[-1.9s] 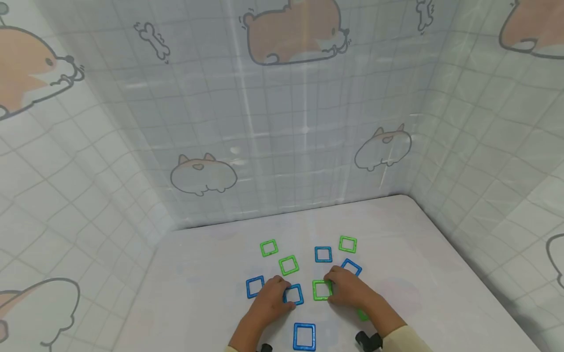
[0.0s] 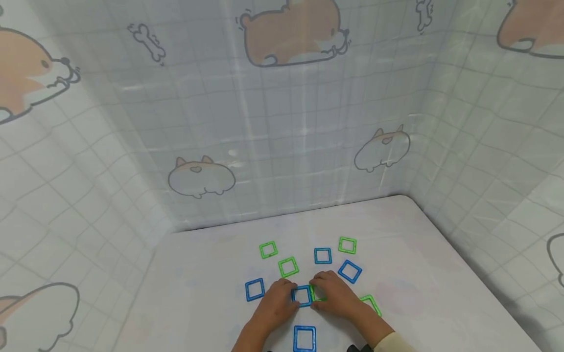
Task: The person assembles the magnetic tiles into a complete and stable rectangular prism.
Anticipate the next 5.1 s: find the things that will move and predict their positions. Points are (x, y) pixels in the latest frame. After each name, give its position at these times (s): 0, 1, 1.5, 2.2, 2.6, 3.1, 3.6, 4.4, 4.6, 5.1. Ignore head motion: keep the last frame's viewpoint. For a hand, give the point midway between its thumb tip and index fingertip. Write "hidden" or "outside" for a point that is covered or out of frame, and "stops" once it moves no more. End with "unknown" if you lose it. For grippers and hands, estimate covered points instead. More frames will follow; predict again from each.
blue square magnetic tile: (255, 289) (257, 288) (258, 288) (260, 288) (259, 288) (258, 290) (258, 291) (268, 291) (270, 291) (277, 291)
left hand: (291, 299) (257, 291) (254, 292) (255, 293) (254, 291) (251, 292) (251, 293) (264, 293) (266, 294) (273, 294)
right hand: (302, 298) (303, 298) (305, 297) (308, 295) (309, 294) (312, 295) stops

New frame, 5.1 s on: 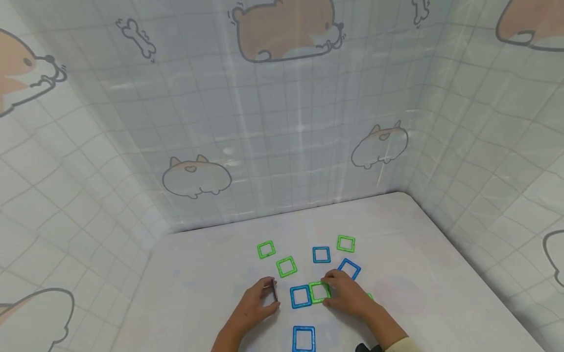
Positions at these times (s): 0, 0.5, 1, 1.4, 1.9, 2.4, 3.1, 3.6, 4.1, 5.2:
blue square magnetic tile: (275, 291) (282, 290) (286, 291) stops
left hand: (271, 295) (279, 293) (282, 292) stops
right hand: (314, 295) (314, 295) (313, 296) (312, 296) (312, 296) (313, 295) (315, 292) (299, 316) (291, 341) (286, 351)

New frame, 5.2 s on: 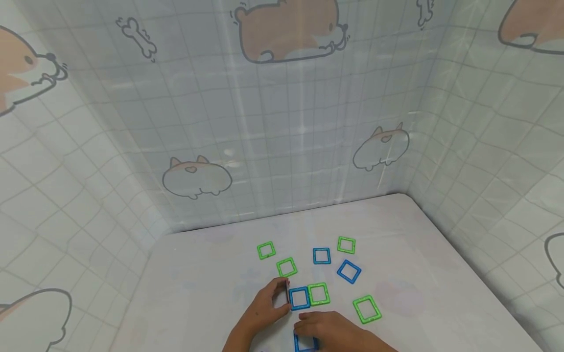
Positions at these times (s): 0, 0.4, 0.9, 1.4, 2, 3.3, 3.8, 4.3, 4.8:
blue square magnetic tile: (306, 339) (304, 332) (303, 320) (304, 319) (300, 317) (301, 305) stops
right hand: outside (289, 337) (293, 324) (299, 319) (300, 320) (302, 306) stops

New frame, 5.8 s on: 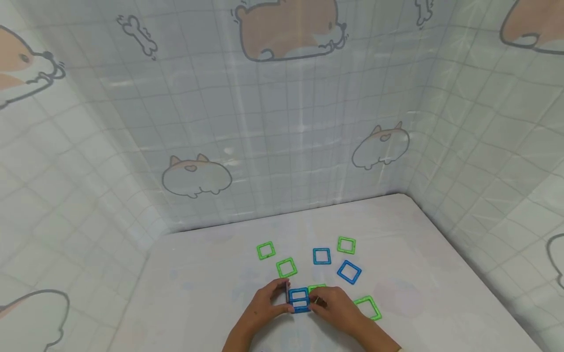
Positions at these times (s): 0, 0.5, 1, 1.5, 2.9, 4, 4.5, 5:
green square magnetic tile: (367, 309) (367, 309) (367, 309) (367, 309) (368, 301) (365, 291) stops
right hand: (300, 307) (300, 310) (299, 311) (300, 311) (358, 308) (360, 295) (365, 293) (365, 295)

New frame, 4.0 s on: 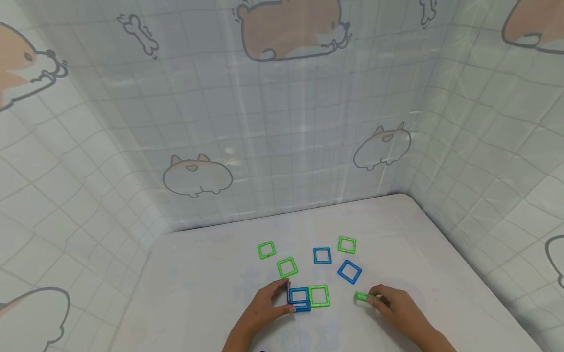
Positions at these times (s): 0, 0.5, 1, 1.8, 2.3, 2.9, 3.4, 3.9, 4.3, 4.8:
green square magnetic tile: (366, 298) (368, 294) (367, 294) (339, 307) (330, 306) (321, 304) stops
right hand: (360, 302) (366, 300) (365, 302) (335, 313) (327, 311) (321, 309) (320, 309) (332, 300) (344, 288) (345, 280)

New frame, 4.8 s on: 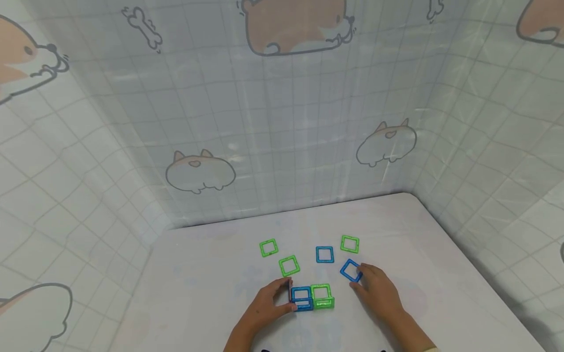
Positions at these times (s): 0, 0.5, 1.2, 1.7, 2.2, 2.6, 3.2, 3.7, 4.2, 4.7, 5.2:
green square magnetic tile: (322, 294) (322, 294) (322, 294) (322, 294) (322, 294) (322, 294) (322, 294) (322, 294) (322, 294) (319, 306) (313, 313)
blue square magnetic tile: (302, 305) (302, 305) (302, 305) (302, 305) (302, 305) (302, 305) (302, 305) (302, 305) (302, 305) (296, 305) (291, 306)
green square magnetic tile: (323, 303) (323, 303) (323, 303) (323, 303) (323, 303) (323, 303) (323, 303) (323, 303) (323, 303) (317, 316) (309, 323)
blue square magnetic tile: (352, 271) (352, 269) (351, 272) (333, 269) (318, 266) (309, 271) (302, 279) (301, 281) (301, 281) (304, 283) (301, 286)
right hand: (348, 278) (350, 277) (350, 274) (332, 273) (316, 268) (306, 271) (299, 278) (298, 282) (299, 282) (302, 288) (299, 293)

